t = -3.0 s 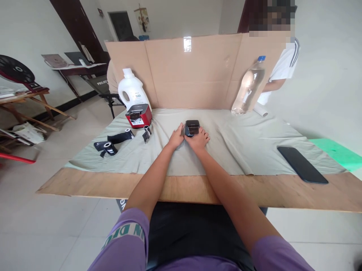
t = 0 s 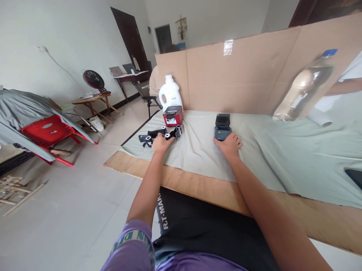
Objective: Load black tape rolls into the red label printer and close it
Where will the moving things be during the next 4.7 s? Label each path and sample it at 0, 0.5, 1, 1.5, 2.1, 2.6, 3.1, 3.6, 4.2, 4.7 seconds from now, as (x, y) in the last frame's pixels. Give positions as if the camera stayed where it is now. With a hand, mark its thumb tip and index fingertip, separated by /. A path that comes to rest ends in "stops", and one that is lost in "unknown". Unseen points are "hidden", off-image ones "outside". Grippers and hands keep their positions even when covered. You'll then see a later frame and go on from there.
small dark blue label printer: (222, 130) (224, 130) (225, 130) (225, 129) (225, 129) (225, 129) (225, 129) (225, 129) (227, 130) (230, 130)
black tape roll with white core: (178, 132) (178, 132) (182, 129) (186, 126) (203, 128) (206, 132) (224, 129) (222, 132) (225, 133) hidden
left hand: (173, 137)/(165, 137) (153, 140)/(147, 138) (178, 127)/(177, 125) (187, 129)/(186, 125) (204, 133)/(204, 127) (209, 138)/(207, 125) (211, 143)/(212, 131) (213, 146)/(217, 133) (219, 145)/(225, 138) (218, 146)/(224, 138)
right hand: (216, 140)/(230, 134) (216, 140)/(230, 135) (216, 140)/(230, 134) (218, 135)/(236, 126) (202, 130)/(202, 125) unknown

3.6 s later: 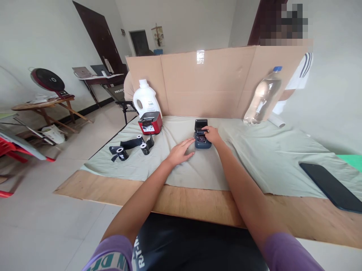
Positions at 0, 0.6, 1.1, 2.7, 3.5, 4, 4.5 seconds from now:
small dark blue label printer: (202, 140) (204, 138) (205, 138) (204, 140) (202, 139) (202, 140) (209, 134)
left hand: (193, 153)/(196, 140) (199, 152)/(204, 143) (199, 152)/(204, 144) (199, 134)/(195, 137) (194, 137)/(196, 136) (196, 138)/(198, 137) (211, 146)/(204, 131)
right hand: (205, 133)/(201, 130) (205, 126)/(207, 120) (205, 132)/(205, 129) (205, 134)/(205, 129) (210, 134)/(207, 130) (210, 136)/(206, 132) unknown

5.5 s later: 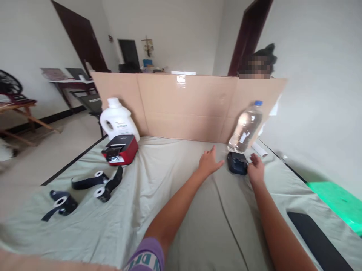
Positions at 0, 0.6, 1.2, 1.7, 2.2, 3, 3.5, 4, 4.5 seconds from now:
red and black label printer: (120, 150) (120, 150) (120, 147) (157, 137) (178, 170) stops
left hand: (223, 161)/(213, 145) (103, 148)/(105, 148) (106, 147)/(112, 147) (137, 139)/(141, 132) (163, 176)/(164, 165) (162, 178)/(164, 168) (164, 178)/(165, 168) stops
right hand: (248, 161)/(251, 153) (136, 156)/(138, 146) (115, 157)/(130, 140) (152, 152)/(169, 130) (178, 187)/(191, 165) (177, 189)/(190, 166) stops

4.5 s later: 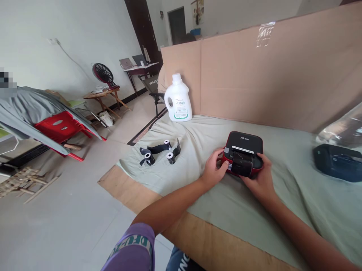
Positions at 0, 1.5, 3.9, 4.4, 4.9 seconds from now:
black tape roll with white core: hidden hidden (239, 145) (194, 136) (190, 139)
left hand: (227, 162)/(227, 150) (223, 149)/(225, 151) (225, 150)/(229, 139) unknown
right hand: (237, 173)/(256, 154) (238, 173)/(256, 155) (242, 150)/(240, 149) (192, 140)/(194, 138) (181, 140)/(185, 132)

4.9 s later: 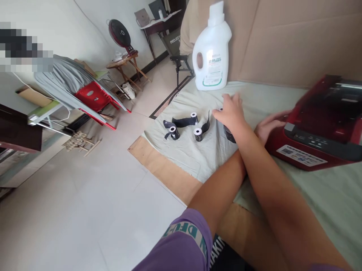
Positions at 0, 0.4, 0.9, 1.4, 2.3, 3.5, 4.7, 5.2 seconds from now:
red and black label printer: (317, 132) (319, 134) (316, 135) (312, 142) (310, 138) (329, 145) (360, 152) (345, 149)
black tape roll with white core: (199, 134) (199, 134) (199, 125) (313, 116) (315, 130) (345, 143) hidden hidden
left hand: (287, 122)/(294, 112) (289, 122)/(293, 113) (288, 121)/(292, 113) (278, 115)/(284, 112) (288, 125)/(294, 115) (325, 157)/(330, 135) (331, 162)/(341, 155) (329, 157)/(335, 136)
right hand: (213, 111)/(219, 102) (203, 137)/(199, 136) (194, 131)/(197, 129) (324, 113)/(328, 113) (328, 122)/(314, 119) outside unknown

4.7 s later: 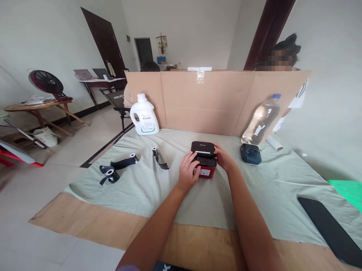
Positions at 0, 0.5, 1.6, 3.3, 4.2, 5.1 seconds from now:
small dark blue label printer: (251, 154) (251, 154) (251, 154) (251, 154) (251, 154) (195, 163)
red and black label printer: (204, 160) (203, 160) (202, 159) (147, 136) stops
left hand: (199, 167)/(200, 162) (198, 165)/(197, 155) (198, 165)/(190, 150) unknown

